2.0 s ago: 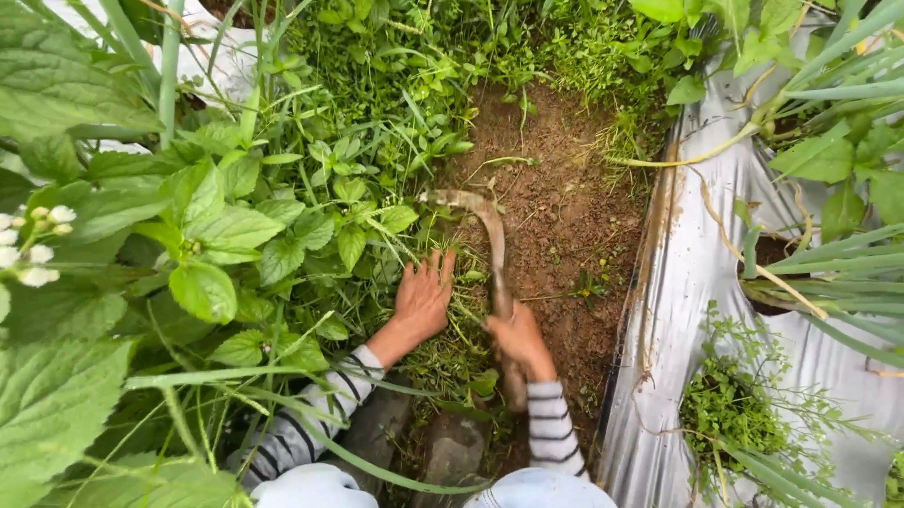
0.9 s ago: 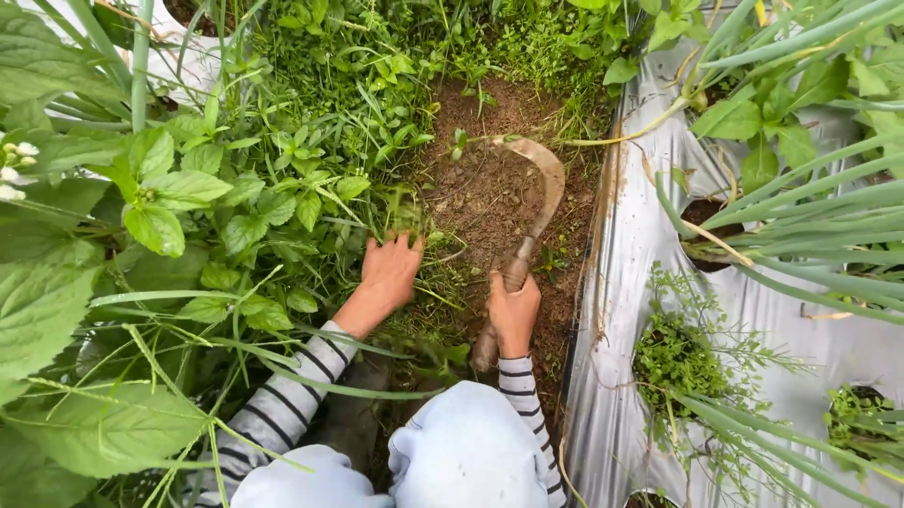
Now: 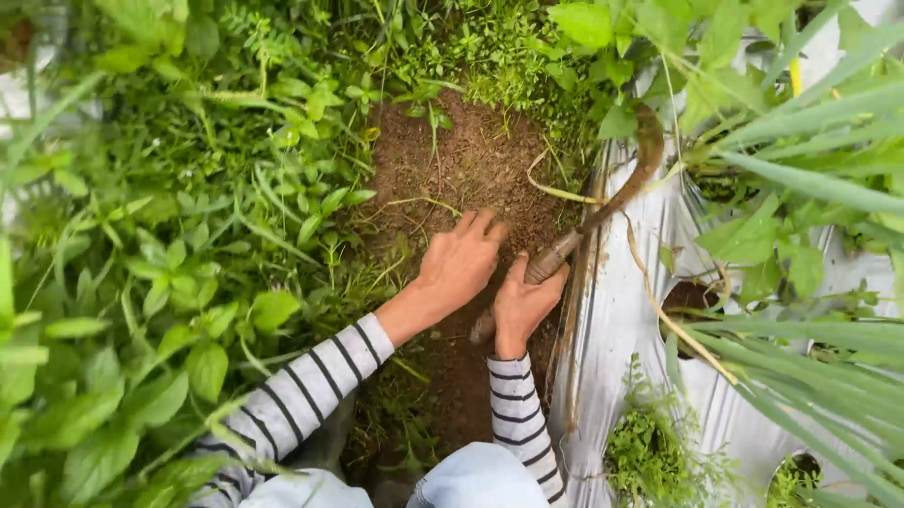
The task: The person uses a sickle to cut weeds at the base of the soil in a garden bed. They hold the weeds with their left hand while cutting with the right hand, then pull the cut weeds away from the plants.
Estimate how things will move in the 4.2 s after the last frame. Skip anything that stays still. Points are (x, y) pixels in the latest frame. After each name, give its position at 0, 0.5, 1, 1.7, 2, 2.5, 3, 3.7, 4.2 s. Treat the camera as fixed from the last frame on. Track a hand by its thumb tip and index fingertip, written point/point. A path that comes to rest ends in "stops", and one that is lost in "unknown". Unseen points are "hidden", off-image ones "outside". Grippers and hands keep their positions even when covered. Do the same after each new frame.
curved sickle with wooden handle: (586, 227) (532, 221) (573, 260) (558, 268) (570, 244) (521, 259) (524, 265) (502, 220) (526, 189)
left hand: (491, 256)/(499, 229) (512, 166)/(551, 120) (489, 170)/(501, 153) (463, 177)/(475, 158) (461, 180)/(474, 164) (438, 205)/(446, 197) (423, 232)/(444, 219) (437, 252)/(439, 247) (441, 250)/(441, 246)
right hand: (528, 256)/(540, 255) (496, 254)/(509, 249) (529, 295)/(555, 292) (497, 306)/(507, 296) (504, 284)/(518, 271) (471, 291)/(481, 284) (473, 304)/(475, 304) (497, 235)/(462, 259) (520, 209)/(496, 218)

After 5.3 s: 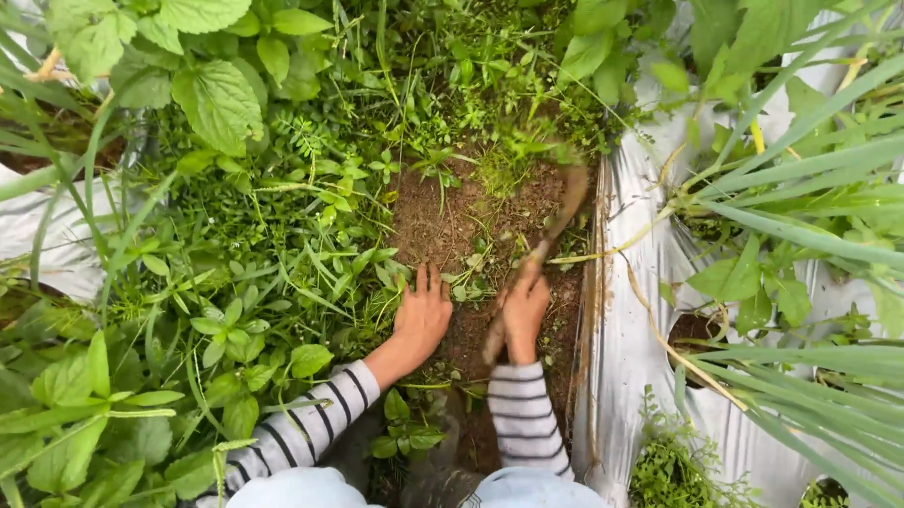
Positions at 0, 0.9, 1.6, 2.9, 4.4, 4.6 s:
curved sickle with wooden handle: (547, 243) (545, 226) (473, 275) (456, 258) (453, 223) (477, 225)
bunch of green weeds: (395, 233) (395, 233) (395, 233) (382, 243) (373, 245) (365, 243)
left hand: (434, 307)/(439, 289) (427, 305)/(435, 289) (410, 284)/(416, 276) (402, 290)/(404, 284) (392, 288)/(392, 287) (385, 282)/(387, 282)
right hand: (532, 261)/(510, 270) (533, 242)/(503, 255) (479, 290)/(458, 320) (466, 274)/(440, 307) (464, 245)/(439, 279) (472, 248)/(445, 280)

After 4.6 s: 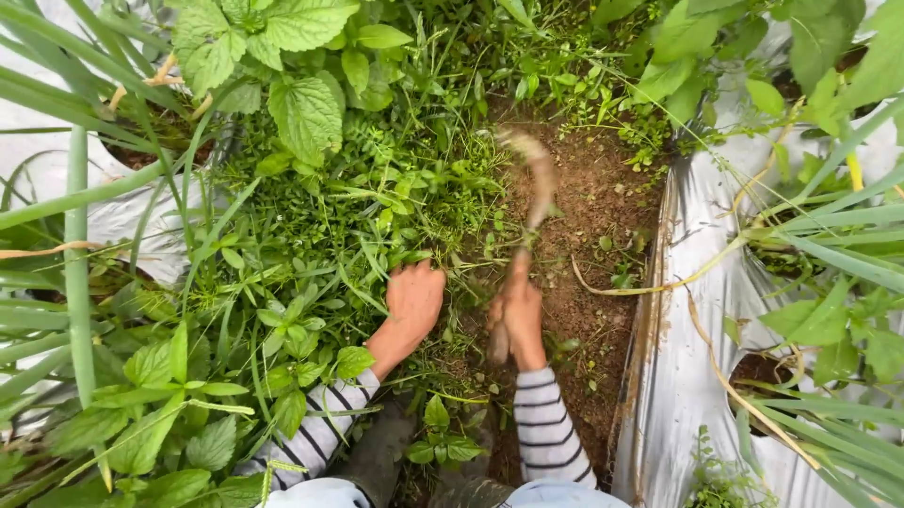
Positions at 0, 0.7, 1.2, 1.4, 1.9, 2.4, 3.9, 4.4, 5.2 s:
curved sickle with wooden handle: (527, 240) (490, 245) (503, 240) (493, 211) (475, 240) (469, 249) (541, 254) (478, 257) (474, 286)
left hand: (429, 289)/(431, 289) (423, 277)/(430, 272) (420, 277)/(432, 266) (423, 278)/(436, 266) (425, 275)/(430, 266) (423, 271)/(435, 260) (403, 237)/(409, 232) (405, 241)/(408, 234) (399, 265)/(405, 260)
right hand: (521, 262)/(491, 292) (490, 261)/(470, 292) (498, 261)/(474, 289) (497, 225)/(470, 254) (479, 245)/(456, 276) (475, 257)/(452, 290) (526, 278)/(494, 303) (486, 280)/(467, 307) (480, 304)/(464, 338)

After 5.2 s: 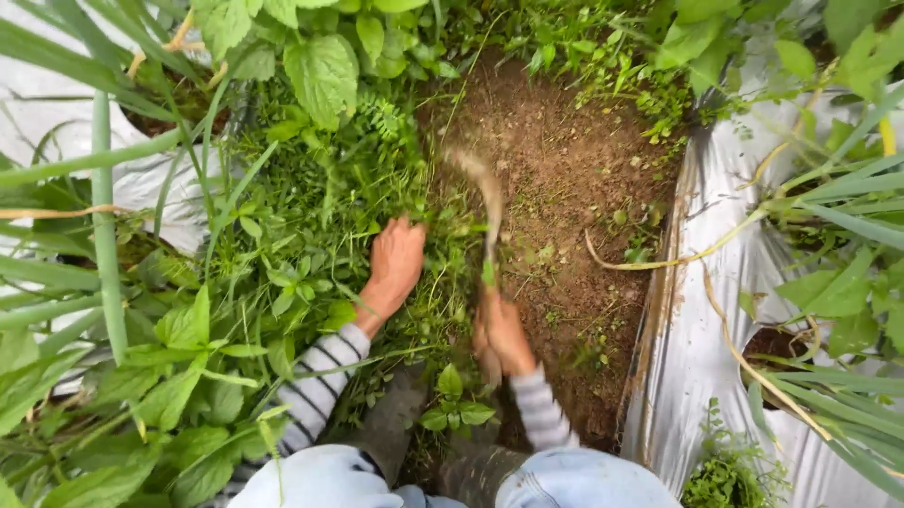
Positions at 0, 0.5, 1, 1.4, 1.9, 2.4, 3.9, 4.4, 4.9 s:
curved sickle with wooden handle: (490, 258) (519, 281) (557, 239) (526, 231) (472, 293) (500, 283) (504, 292) (477, 277) (482, 284)
bunch of green weeds: (421, 226) (426, 245) (423, 257) (415, 257) (417, 234) (429, 260) (433, 275) (428, 265) (441, 252)
left hand: (416, 237)/(422, 233) (417, 261)/(420, 260) (412, 271)/(412, 277) (403, 272)/(403, 280) (406, 244)/(436, 200) (414, 254)/(425, 238) (422, 256)/(426, 245) (415, 267)/(423, 240) (408, 276)/(436, 227)
right hand: (496, 276)/(480, 309) (519, 303)/(502, 336) (539, 261)/(508, 289) (515, 262)/(485, 282) (471, 329)/(477, 360) (507, 306)/(492, 336) (510, 322)/(498, 340) (484, 296)/(482, 319) (487, 324)/(480, 340)

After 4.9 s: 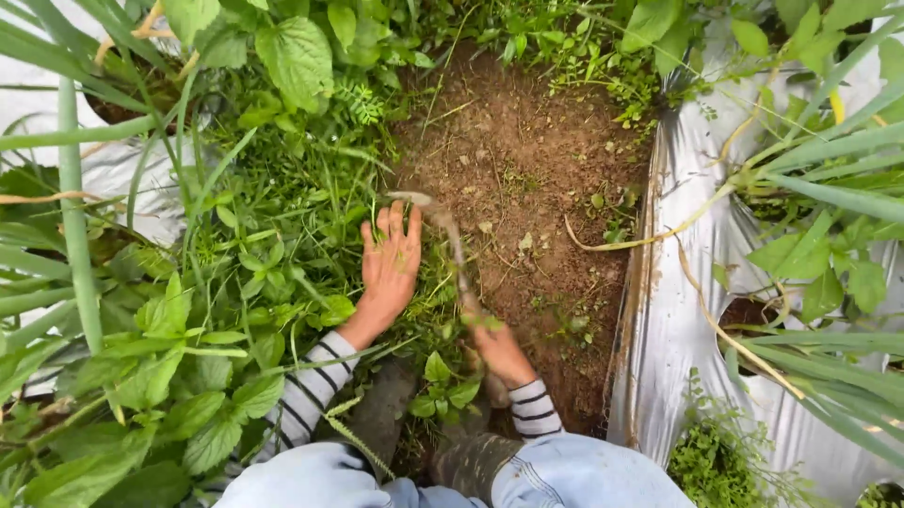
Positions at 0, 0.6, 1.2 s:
curved sickle with wooden handle: (462, 277) (553, 257) (601, 247)
bunch of green weeds: (420, 247) (458, 263) (446, 278)
left hand: (388, 273)/(414, 222) (434, 262)/(459, 228) (438, 260)/(445, 208)
right hand: (468, 316)/(463, 332) (524, 294)/(509, 314) (557, 284)/(560, 287)

